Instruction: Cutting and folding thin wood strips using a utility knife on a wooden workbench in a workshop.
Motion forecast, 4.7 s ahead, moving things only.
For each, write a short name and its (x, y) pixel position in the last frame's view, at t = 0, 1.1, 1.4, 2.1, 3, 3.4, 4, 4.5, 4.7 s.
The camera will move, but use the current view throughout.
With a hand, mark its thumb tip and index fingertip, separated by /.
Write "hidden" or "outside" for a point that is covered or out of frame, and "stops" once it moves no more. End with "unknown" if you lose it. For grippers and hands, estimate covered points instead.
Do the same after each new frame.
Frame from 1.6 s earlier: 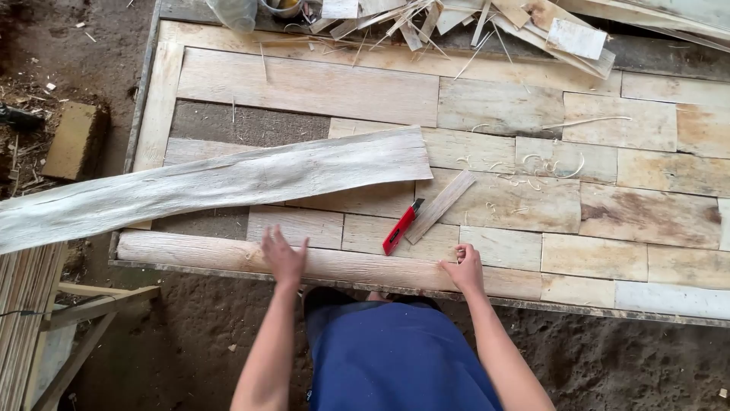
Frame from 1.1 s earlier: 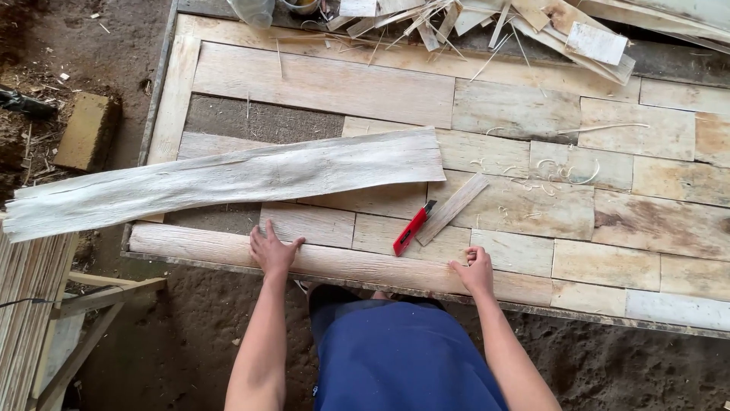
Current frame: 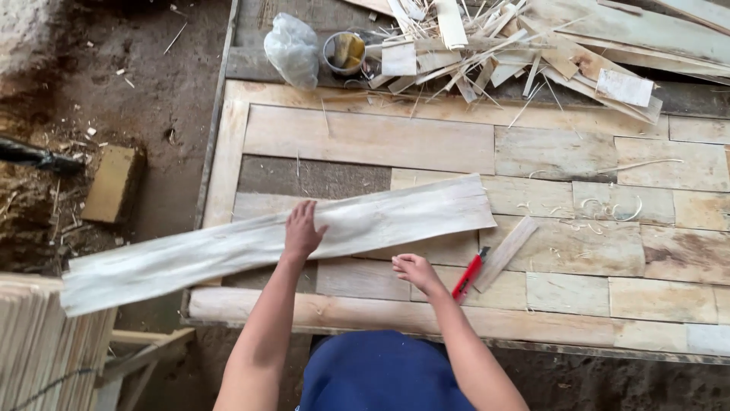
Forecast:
long pale wood veneer strip: (283, 236) (278, 215) (271, 220) (265, 224) (254, 230) (244, 232) (234, 220) (244, 228) (268, 229)
left hand: (327, 228)/(315, 202) (299, 179)/(290, 195) (291, 178)/(286, 196) (292, 181)/(288, 202) (281, 180)/(277, 208) (270, 180)/(270, 210) (293, 210)/(289, 216) (315, 232)/(314, 238) (326, 245)/(330, 236)
right hand: (391, 258)/(396, 257) (412, 209)/(409, 209) (406, 207)/(403, 206) (400, 207)/(394, 209) (380, 200)/(378, 204) (369, 200)/(362, 205) (353, 200)/(374, 201) (343, 195)/(374, 180) (364, 207)/(382, 197)

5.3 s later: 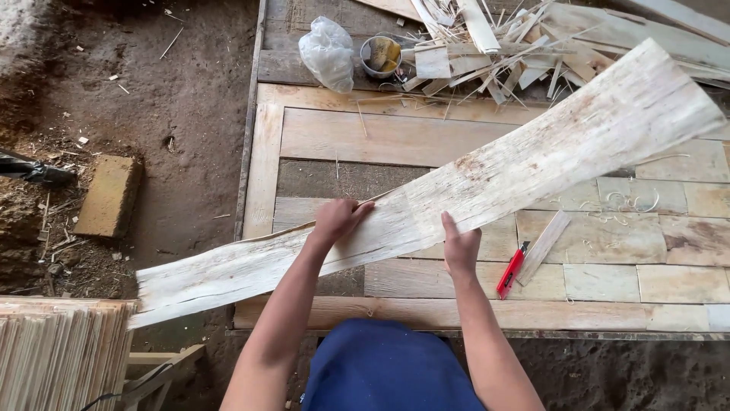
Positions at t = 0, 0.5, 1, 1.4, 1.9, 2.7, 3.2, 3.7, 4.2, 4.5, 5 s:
long pale wood veneer strip: (354, 235) (324, 243) (319, 244) (307, 240) (311, 257) (282, 246) (278, 250) stops
red utility knife: (512, 269) (512, 269) (512, 269) (512, 269) (512, 269) (512, 269) (514, 261) (509, 262) (378, 214) (372, 218) (370, 215)
left hand: (374, 206)/(356, 220) (378, 208)/(356, 219) (378, 220)/(359, 223) (378, 220)/(363, 217) (375, 225)/(371, 208) (342, 225)/(341, 210) (340, 226)/(338, 212) stops
right hand: (444, 224)/(454, 217) (432, 224)/(439, 222) (409, 242)/(410, 221) (396, 256)/(383, 231) (416, 230)/(423, 216) (459, 240)/(463, 241) (496, 278)/(516, 276) (499, 264)/(502, 260) (371, 224)/(379, 228) (366, 228)/(374, 232) (364, 226)/(371, 230)

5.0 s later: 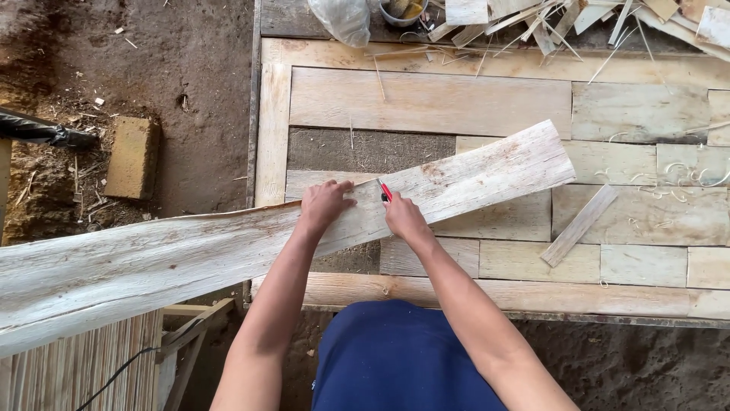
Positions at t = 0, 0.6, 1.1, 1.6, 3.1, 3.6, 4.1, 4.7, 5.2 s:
long pale wood veneer strip: (293, 234) (294, 235) (294, 235) (297, 236) (293, 236) (292, 241) (326, 226) (351, 210) (359, 208)
red utility knife: (389, 198) (386, 196) (385, 198) (385, 206) (407, 269) (447, 274) stops
left hand: (352, 204)/(353, 191) (352, 203)/(352, 191) (352, 203)/(357, 188) (352, 202)/(358, 194) (351, 205)/(359, 193) (353, 202)/(345, 191) (372, 195)/(360, 186) (368, 192)/(362, 177) (368, 188)/(362, 175)
right hand: (383, 206)/(391, 208) (381, 205)/(389, 208) (380, 205)/(389, 207) (384, 213)/(392, 215) (400, 262)/(404, 262) (440, 270)/(452, 267) (451, 201)/(449, 202) (468, 195)/(464, 199) (465, 194)/(456, 197)

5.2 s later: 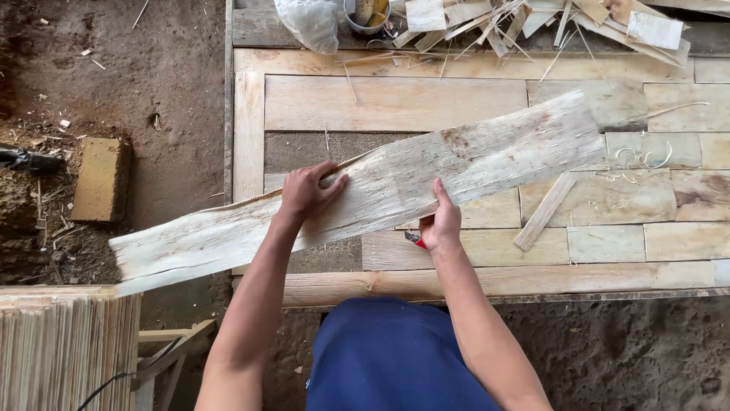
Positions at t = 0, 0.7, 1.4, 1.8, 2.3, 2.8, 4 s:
long pale wood veneer strip: (338, 201) (337, 200) (335, 201) (317, 210) (283, 224) (273, 227) (271, 230)
red utility knife: (422, 243) (422, 243) (422, 243) (422, 243) (422, 243) (431, 232) (361, 186)
left hand: (345, 181)/(338, 169) (333, 181)/(331, 168) (336, 180)/(337, 157) (347, 181)/(353, 165) (340, 190)/(341, 183) (332, 197)/(328, 194) (332, 196)/(327, 194)
right hand: (437, 179)/(430, 185) (427, 176)/(416, 175) (436, 180)/(435, 180) (432, 194)/(434, 195) (413, 194)/(415, 194) (419, 243)/(433, 230) (355, 197)/(363, 202)

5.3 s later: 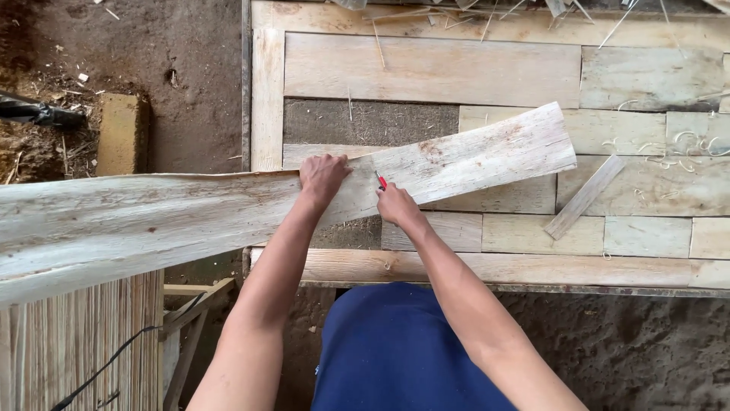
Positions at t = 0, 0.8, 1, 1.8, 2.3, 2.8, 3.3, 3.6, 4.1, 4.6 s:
long pale wood veneer strip: (289, 205) (287, 204) (285, 203) (305, 209) (375, 189) (404, 185) (419, 192) (419, 200) (414, 211) (405, 204)
red utility knife: (384, 186) (394, 221) (394, 220) (458, 230) stops
left hand: (348, 173)/(344, 169) (346, 172)/(342, 170) (347, 172)/(341, 171) (361, 168)/(355, 156) (391, 166)/(381, 147) (410, 157)/(398, 139) (431, 169)/(407, 157) (435, 187)/(408, 180) (470, 204)/(445, 205) (471, 201)/(445, 203)
right hand: (378, 194)/(385, 197) (385, 232)/(392, 237) (390, 230)/(392, 236) (441, 217)/(458, 202) (502, 168)/(491, 167) (526, 154)/(501, 150) (507, 160)/(482, 166) (570, 148)/(558, 147) (477, 207)/(533, 136) (468, 203)/(473, 170)

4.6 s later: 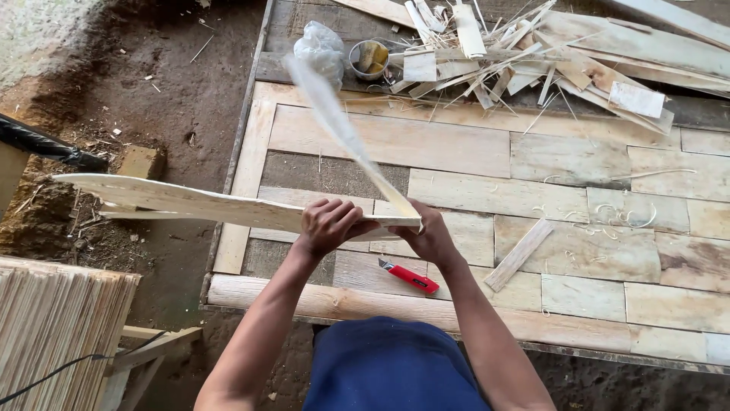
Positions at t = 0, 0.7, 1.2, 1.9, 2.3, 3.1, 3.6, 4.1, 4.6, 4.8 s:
long pale wood veneer strip: (328, 220) (324, 226) (317, 221) (324, 231) (318, 239) (317, 247) (302, 228) (338, 200) (311, 228) (306, 230)
left hand: (375, 218)/(356, 219) (357, 210)/(336, 203) (354, 222)/(332, 195) (366, 227)/(354, 215) (359, 240)/(353, 204) (306, 248)/(309, 250) (299, 229)/(305, 233) (293, 227)/(302, 216) (270, 260)/(280, 228) (260, 261)/(274, 227)
right hand: (386, 229)/(391, 203) (392, 231)/(400, 199) (392, 223)/(395, 217) (378, 221)/(381, 204) (381, 226)/(384, 217) (388, 222)/(399, 212) (426, 197)/(426, 201) (439, 208)/(452, 203) (400, 235)/(410, 229) (393, 239)/(403, 235)

